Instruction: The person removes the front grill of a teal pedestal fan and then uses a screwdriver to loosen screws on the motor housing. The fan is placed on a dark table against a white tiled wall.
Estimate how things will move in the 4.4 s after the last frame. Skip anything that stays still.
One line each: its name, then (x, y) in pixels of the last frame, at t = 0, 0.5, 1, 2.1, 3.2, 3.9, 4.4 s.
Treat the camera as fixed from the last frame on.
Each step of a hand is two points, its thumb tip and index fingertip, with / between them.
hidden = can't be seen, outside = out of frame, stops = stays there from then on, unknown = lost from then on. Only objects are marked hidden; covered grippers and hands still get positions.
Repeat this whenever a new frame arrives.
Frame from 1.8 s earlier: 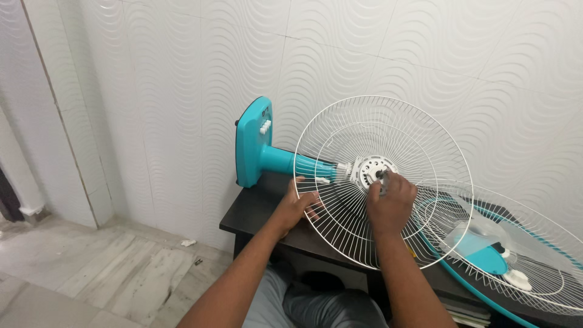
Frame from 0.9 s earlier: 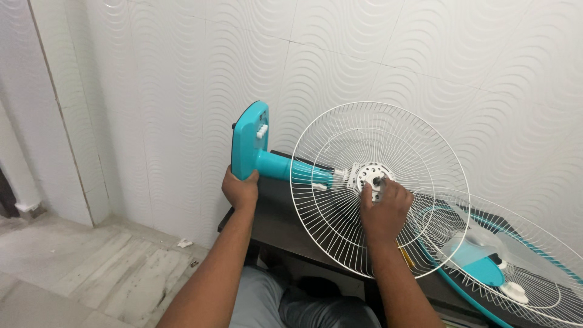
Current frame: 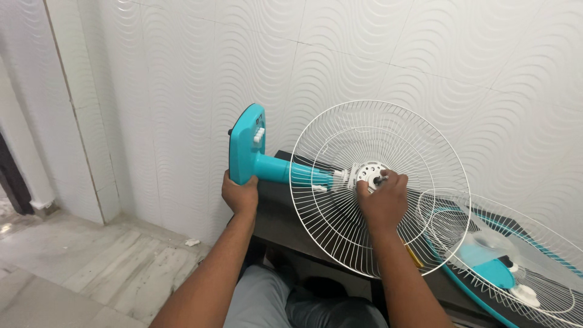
right hand: (363, 183)/(386, 174) (369, 193)/(394, 170) (381, 183)/(389, 177) (368, 182)/(387, 183) (389, 192)/(392, 189) (368, 189)/(391, 181) (389, 184)/(392, 181)

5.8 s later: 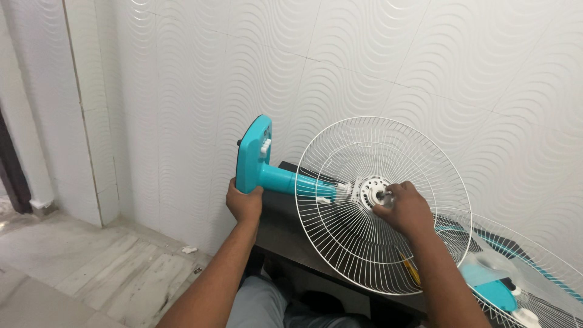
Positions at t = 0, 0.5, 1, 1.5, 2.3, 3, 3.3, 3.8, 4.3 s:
right hand: (375, 211)/(389, 192) (368, 201)/(389, 192) (373, 204)/(379, 187) (368, 208)/(380, 190) (372, 201)/(380, 188) (367, 193)/(383, 182) (373, 200)/(386, 180) (374, 200)/(390, 190) (368, 197)/(388, 183)

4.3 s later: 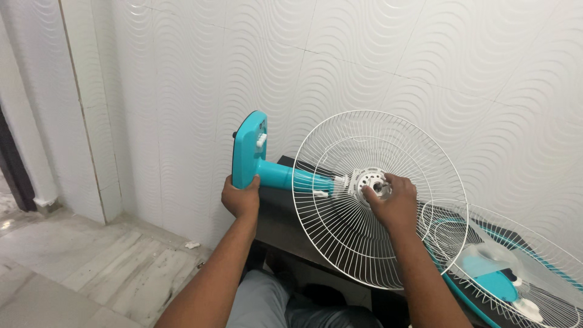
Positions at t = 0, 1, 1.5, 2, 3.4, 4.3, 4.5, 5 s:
white plastic lock nut: (378, 188) (380, 185) (379, 180) (385, 176) (464, 248) (436, 289) stops
right hand: (367, 190)/(387, 176) (365, 189)/(387, 178) (368, 191)/(385, 169) (373, 182)/(391, 167) (482, 251)/(466, 250) (449, 293)/(456, 304) (459, 290)/(456, 305) (428, 275)/(433, 285)

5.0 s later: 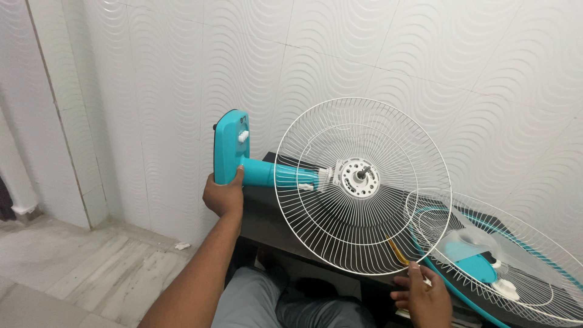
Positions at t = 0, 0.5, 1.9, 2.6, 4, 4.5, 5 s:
white wire rear grill: (362, 181) (361, 181) (362, 176) (435, 160) (498, 245) (506, 250) (496, 242)
right hand: (413, 263)/(419, 273) (400, 264)/(394, 272) (414, 251)/(403, 252) (480, 267)/(467, 261) (538, 313)/outside (550, 310)/(539, 322) (522, 297)/(535, 288)

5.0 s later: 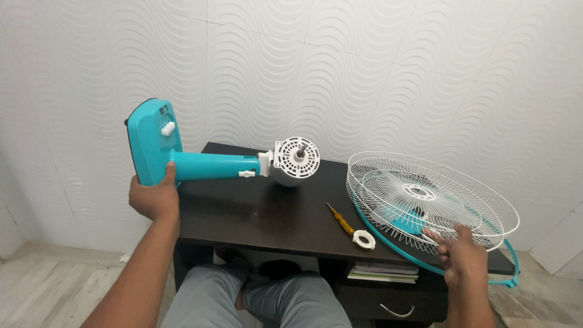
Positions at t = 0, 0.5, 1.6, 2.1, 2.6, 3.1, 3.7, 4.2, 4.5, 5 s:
white plastic lock nut: (363, 239) (363, 239) (363, 239) (363, 239) (364, 236) (359, 243) (430, 216) (414, 225) stops
right hand: (447, 235)/(456, 226) (466, 224)/(451, 237) (457, 224)/(449, 235) (457, 236)/(489, 245) (367, 250)/(368, 235) (362, 258)/(356, 244) (429, 221)/(430, 213) (435, 231)/(441, 222) (385, 304)/(391, 311) (361, 322)/outside

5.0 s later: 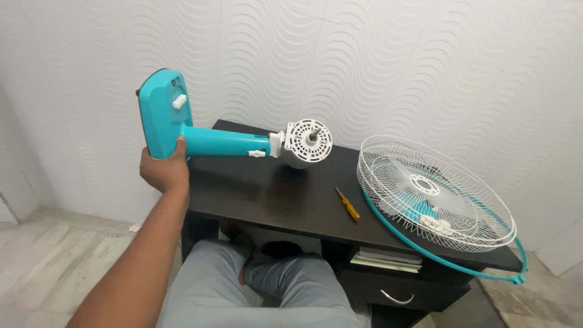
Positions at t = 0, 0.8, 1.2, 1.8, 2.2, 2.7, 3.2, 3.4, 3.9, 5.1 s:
teal fan body with white motor: (224, 143) (227, 141) (227, 141) (219, 141) (196, 138) (200, 135) (209, 149) (204, 154) (201, 169) (215, 162)
left hand: (183, 139)/(166, 147) (192, 140)/(172, 143) (194, 143)/(175, 143) (178, 152)/(158, 151) (152, 155)/(125, 150) (160, 138)/(141, 132) (170, 152)/(125, 146) (164, 162)/(107, 161) (158, 170)/(91, 177) (300, 166)/(276, 165)
right hand: (359, 306)/(370, 317) (307, 167)/(334, 147) (299, 184)/(319, 161) (308, 172)/(332, 150) (294, 162)/(316, 135) (278, 180)/(312, 156) (289, 188)/(318, 164) (288, 186)/(313, 160) (278, 198)/(300, 173) (296, 184)/(315, 158)

